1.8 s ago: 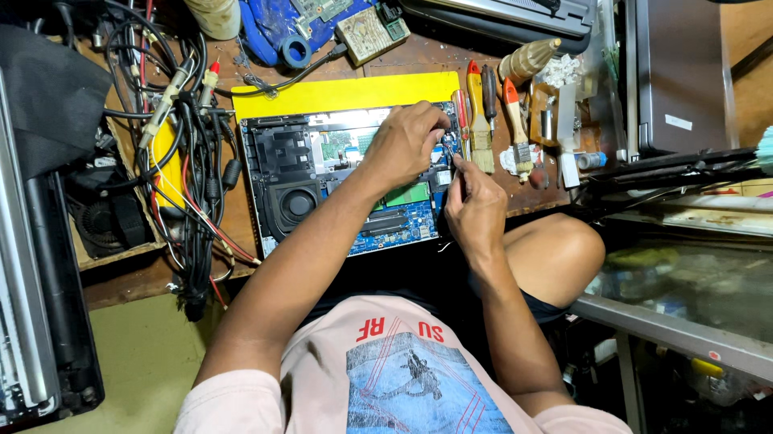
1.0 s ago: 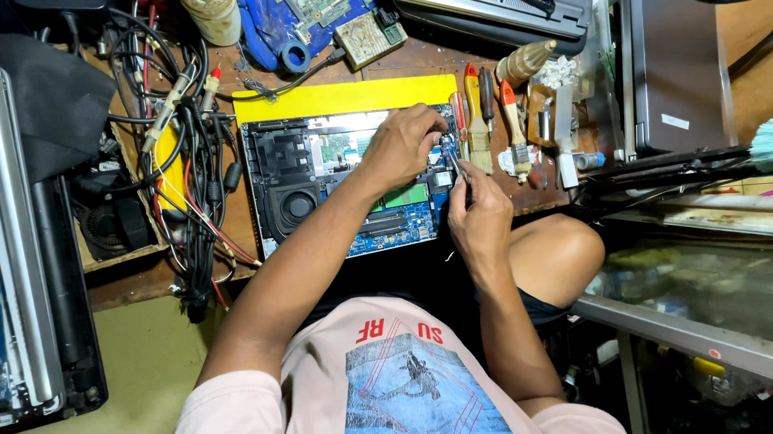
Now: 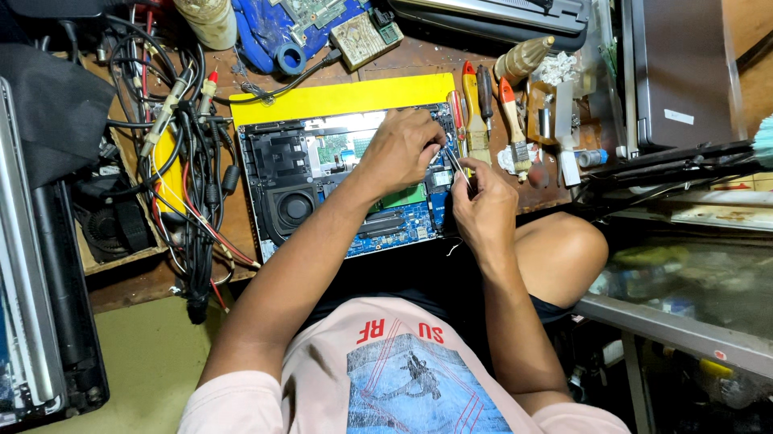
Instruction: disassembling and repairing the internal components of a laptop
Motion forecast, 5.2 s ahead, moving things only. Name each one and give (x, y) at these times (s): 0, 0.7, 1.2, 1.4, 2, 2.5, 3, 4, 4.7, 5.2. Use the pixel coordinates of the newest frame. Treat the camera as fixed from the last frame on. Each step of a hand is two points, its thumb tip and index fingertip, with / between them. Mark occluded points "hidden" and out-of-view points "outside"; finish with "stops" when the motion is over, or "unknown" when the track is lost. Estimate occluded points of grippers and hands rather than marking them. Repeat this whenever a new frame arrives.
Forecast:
metal tweezers: (460, 169) (458, 167) (455, 163) (460, 160) (480, 157) (471, 146) (497, 150) (462, 163) (458, 160) (469, 158)
left hand: (439, 145)/(438, 147) (439, 141)/(443, 145) (438, 142)/(442, 148) (436, 141)/(441, 143) (443, 148)/(439, 149) (446, 133)/(442, 134) (444, 135)/(442, 135) (443, 126)/(446, 128) stops
right hand: (460, 175)/(458, 161) (456, 174)/(453, 164) (456, 170)/(451, 160) (465, 170)/(461, 157) (488, 163)/(481, 150) (468, 144)/(462, 131) (497, 155)/(502, 150) (463, 166)/(461, 152) (458, 164)/(459, 153) (465, 161)/(466, 151)

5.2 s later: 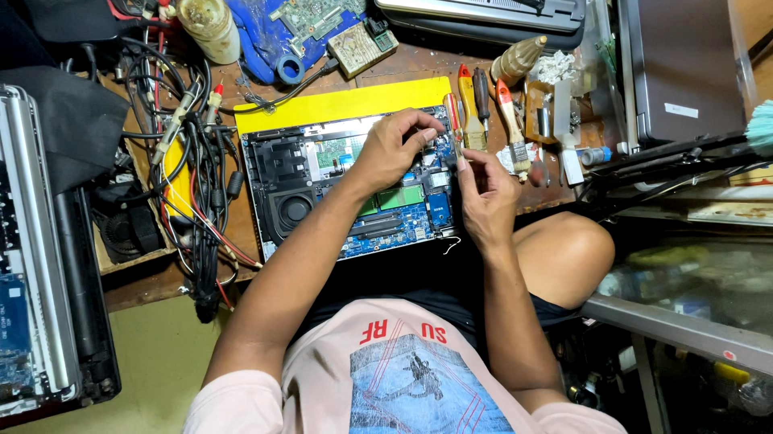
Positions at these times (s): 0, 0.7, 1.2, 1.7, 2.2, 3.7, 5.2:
left hand: (436, 128)/(442, 127) (430, 147)/(430, 145) (430, 139)/(437, 148) (437, 141)/(440, 145) (434, 133)/(435, 140) (433, 145)/(431, 145) (435, 142)/(436, 142)

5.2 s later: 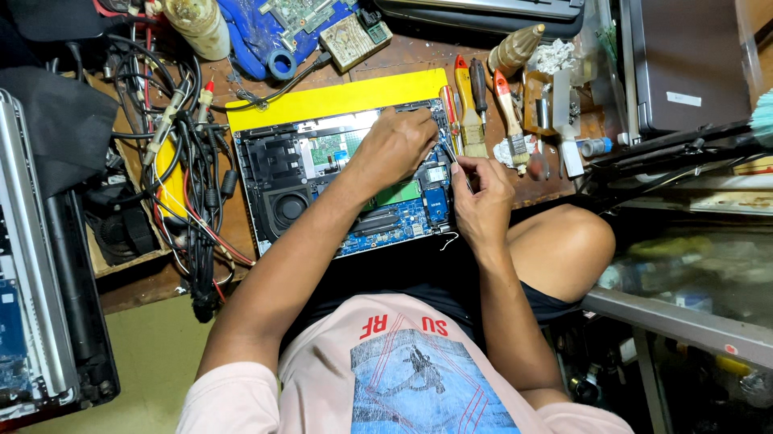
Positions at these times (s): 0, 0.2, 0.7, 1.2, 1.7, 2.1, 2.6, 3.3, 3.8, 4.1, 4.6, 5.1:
metal tweezers: (454, 159) (454, 159) (451, 157) (452, 156) (452, 157) (455, 159) (461, 156) (462, 158) (463, 161) (463, 163) (462, 164) (471, 147)
left hand: (432, 137)/(434, 137) (435, 136)/(434, 135) (434, 139)/(431, 139) (433, 138)/(430, 140) (432, 140)/(429, 141) (434, 135)/(432, 137) (426, 134)/(425, 131) (435, 141)/(434, 142) (423, 131)/(425, 134) (427, 122)/(429, 127) (438, 130)/(435, 136) (431, 131)/(432, 134)
right hand: (455, 166)/(457, 159) (455, 166)/(457, 159) (453, 165)/(454, 156) (452, 164)/(453, 156) (452, 163)/(453, 156) (456, 165)/(456, 157) (458, 161)/(461, 152) (452, 153)/(459, 149) (455, 155)/(459, 151) (455, 155)/(459, 151) (450, 156)/(459, 150) (458, 143)/(463, 140)

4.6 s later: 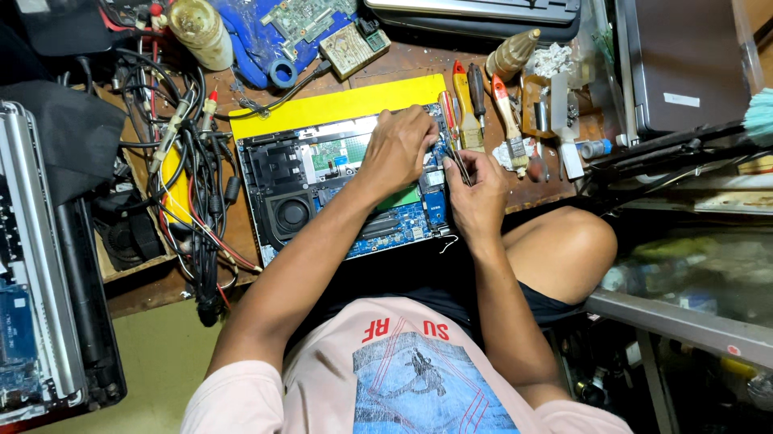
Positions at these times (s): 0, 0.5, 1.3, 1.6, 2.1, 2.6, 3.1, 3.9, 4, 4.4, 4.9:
metal tweezers: (460, 166) (468, 149) (452, 140) (448, 146) (474, 130) (461, 158) (456, 159) (457, 157) (455, 155) (451, 165) (450, 166)
right hand: (448, 159)/(457, 153) (455, 146)/(460, 143) (445, 139)/(443, 133) (446, 140)/(444, 140) (467, 140)/(467, 132) (459, 162)/(462, 148) (456, 163)/(456, 152) (457, 161)/(455, 152) (458, 160)/(455, 151) (458, 170)/(453, 160) (453, 171)/(450, 160)

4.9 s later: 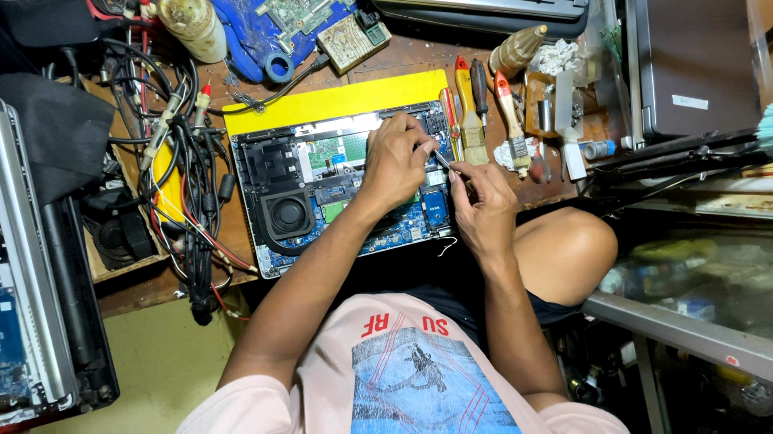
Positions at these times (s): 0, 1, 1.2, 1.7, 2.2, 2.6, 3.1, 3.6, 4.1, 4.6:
metal tweezers: (449, 168) (451, 172) (453, 166) (452, 164) (454, 163) (452, 163) (451, 163) (485, 185) (489, 170) (472, 188)
left hand: (428, 144)/(432, 150) (420, 141)/(431, 146) (423, 144)/(433, 147) (434, 157)/(431, 153) (437, 154)/(431, 151) (435, 154)/(431, 150) (434, 145)/(430, 150) (428, 131)/(425, 137) (434, 130)/(436, 138) (437, 127)/(440, 136)
right hand: (453, 173)/(450, 162) (448, 173)/(447, 168) (453, 169)/(451, 161) (451, 167)/(450, 159) (455, 168)/(454, 158) (454, 168)/(452, 160) (451, 167)/(451, 156) (482, 170)/(479, 148) (465, 163)/(470, 148) (447, 165)/(446, 160)

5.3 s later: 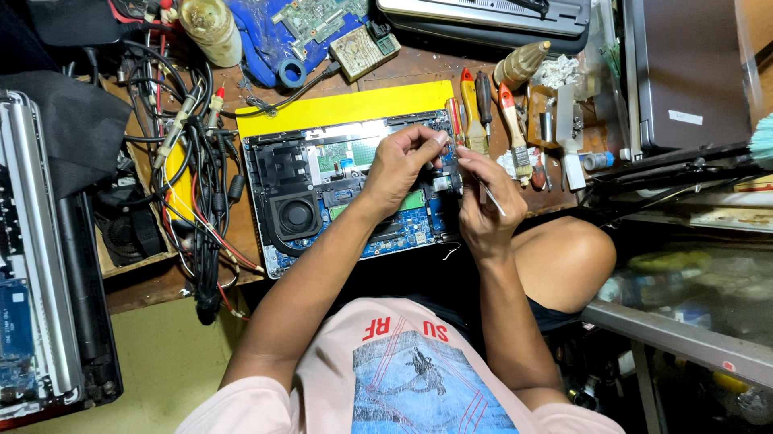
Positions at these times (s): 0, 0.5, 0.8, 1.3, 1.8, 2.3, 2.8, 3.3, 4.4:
metal tweezers: (486, 188) (490, 184) (506, 172) (507, 148) (496, 150) (492, 152) (489, 155) stops
left hand: (446, 137)/(449, 143) (445, 142)/(448, 145) (434, 139)/(436, 146) (437, 145)/(434, 155) (434, 148)/(435, 153) stops
right hand: (465, 166)/(460, 161) (468, 163)/(465, 164) (483, 161)/(478, 157) (474, 146)/(473, 144) (474, 146)/(474, 146) (471, 148)/(471, 148) (467, 150)/(469, 151) stops

